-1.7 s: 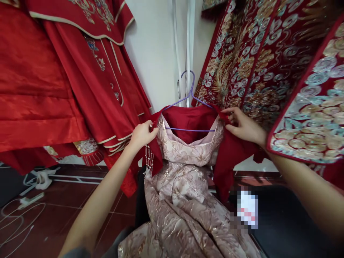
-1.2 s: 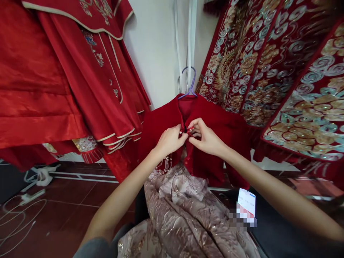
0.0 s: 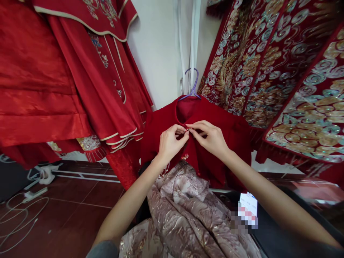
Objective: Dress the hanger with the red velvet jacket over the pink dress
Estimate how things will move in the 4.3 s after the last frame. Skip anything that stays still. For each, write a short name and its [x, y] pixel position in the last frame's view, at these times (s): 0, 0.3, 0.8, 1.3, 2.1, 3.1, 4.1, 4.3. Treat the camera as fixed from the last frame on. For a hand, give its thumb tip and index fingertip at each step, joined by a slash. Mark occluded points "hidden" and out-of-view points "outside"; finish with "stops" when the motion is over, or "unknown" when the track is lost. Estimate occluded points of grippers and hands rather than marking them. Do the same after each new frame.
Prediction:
left hand: [188, 134]/[187, 132] [188, 134]/[188, 132] [189, 131]/[190, 131] [189, 136]/[191, 130] [188, 142]/[194, 138] [170, 146]/[169, 142] [172, 158]/[171, 153] [179, 171]/[173, 158]
right hand: [192, 131]/[186, 127] [191, 131]/[188, 128] [191, 132]/[192, 127] [192, 141]/[199, 122] [224, 151]/[222, 143] [177, 144]/[172, 140] [183, 159]/[182, 156] [183, 169]/[183, 160]

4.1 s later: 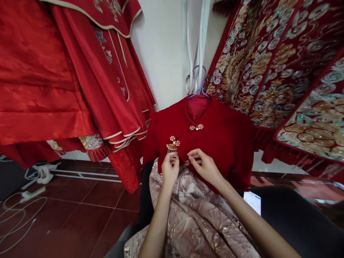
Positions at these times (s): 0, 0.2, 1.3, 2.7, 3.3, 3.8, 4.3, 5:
left hand: [178, 158]/[177, 153] [184, 171]/[178, 157] [177, 167]/[175, 161] [173, 166]/[173, 161] [177, 166]/[177, 161] [178, 164]/[177, 162] stops
right hand: [190, 158]/[188, 155] [189, 169]/[188, 160] [185, 165]/[180, 162] [189, 166]/[186, 163] [184, 173]/[181, 162] stops

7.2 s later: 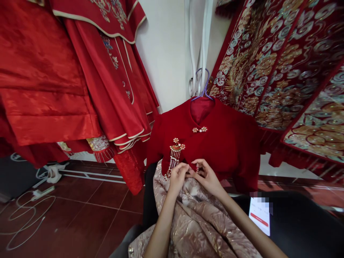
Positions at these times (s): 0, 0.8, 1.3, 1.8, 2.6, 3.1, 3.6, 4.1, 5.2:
red velvet jacket: [203, 141] [205, 141] [207, 141] [214, 142] [211, 118] [209, 127] [207, 139] [196, 164] [196, 164]
pink brocade dress: [192, 211] [192, 211] [192, 211] [192, 211] [192, 211] [192, 211] [192, 211] [199, 194] [197, 198]
left hand: [188, 165]/[190, 169] [189, 138]/[192, 140] [203, 133]/[203, 132] [206, 131]/[205, 133] [169, 125]/[168, 108] [156, 125]/[157, 122] [158, 135]/[159, 134] [169, 115]/[170, 113] [174, 123]/[174, 124]
right hand: [191, 171]/[193, 164] [200, 171]/[200, 164] [215, 175]/[214, 173] [224, 136]/[227, 131] [250, 128]/[251, 115] unknown

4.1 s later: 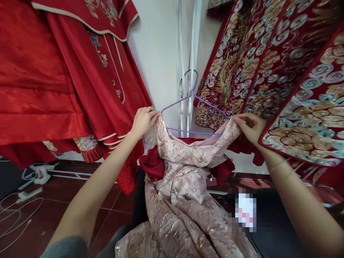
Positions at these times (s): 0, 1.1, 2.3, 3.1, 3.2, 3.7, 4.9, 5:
red velvet jacket: [189, 143] [189, 143] [189, 143] [189, 143] [189, 143] [189, 143] [186, 152] [188, 148]
left hand: [159, 115]/[161, 113] [164, 123]/[165, 124] [165, 120]/[164, 122] [146, 127]/[146, 128] [147, 125]/[148, 124] [165, 108]/[167, 107] [153, 140]/[151, 141] [154, 137]/[151, 138]
right hand: [235, 119]/[234, 118] [251, 147]/[250, 146] unknown

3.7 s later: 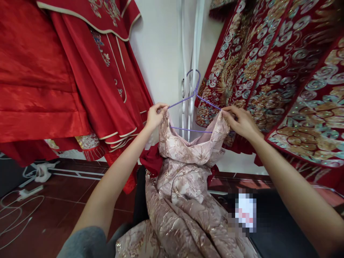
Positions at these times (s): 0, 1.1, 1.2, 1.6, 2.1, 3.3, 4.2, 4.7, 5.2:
red velvet jacket: [176, 163] [187, 152] [189, 148] [191, 138] [190, 136] [187, 135] [201, 122] [197, 126] [198, 140]
left hand: [167, 108]/[168, 107] [154, 140]/[152, 141] [155, 136]/[152, 138] [155, 127]/[153, 127] [155, 114]/[155, 111] [157, 116]/[156, 113] [154, 117]/[156, 113] [179, 127]/[180, 125] [186, 133]/[184, 130]

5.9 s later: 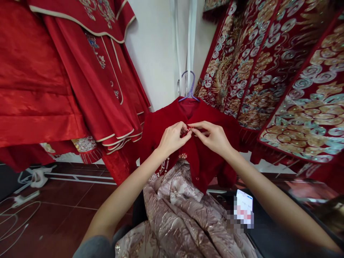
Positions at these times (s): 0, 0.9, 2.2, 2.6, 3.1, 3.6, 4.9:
left hand: [190, 133]/[188, 133] [188, 133]/[187, 137] [181, 144]/[186, 142] [164, 146]/[165, 143] [167, 144]/[169, 141] [169, 144]/[168, 141] [174, 166]/[169, 153]
right hand: [194, 131]/[188, 127] [191, 134]/[189, 121] [194, 164]/[187, 153] [185, 160]/[181, 155] [177, 141]/[173, 138] [173, 140]/[170, 138] [180, 171]/[180, 164]

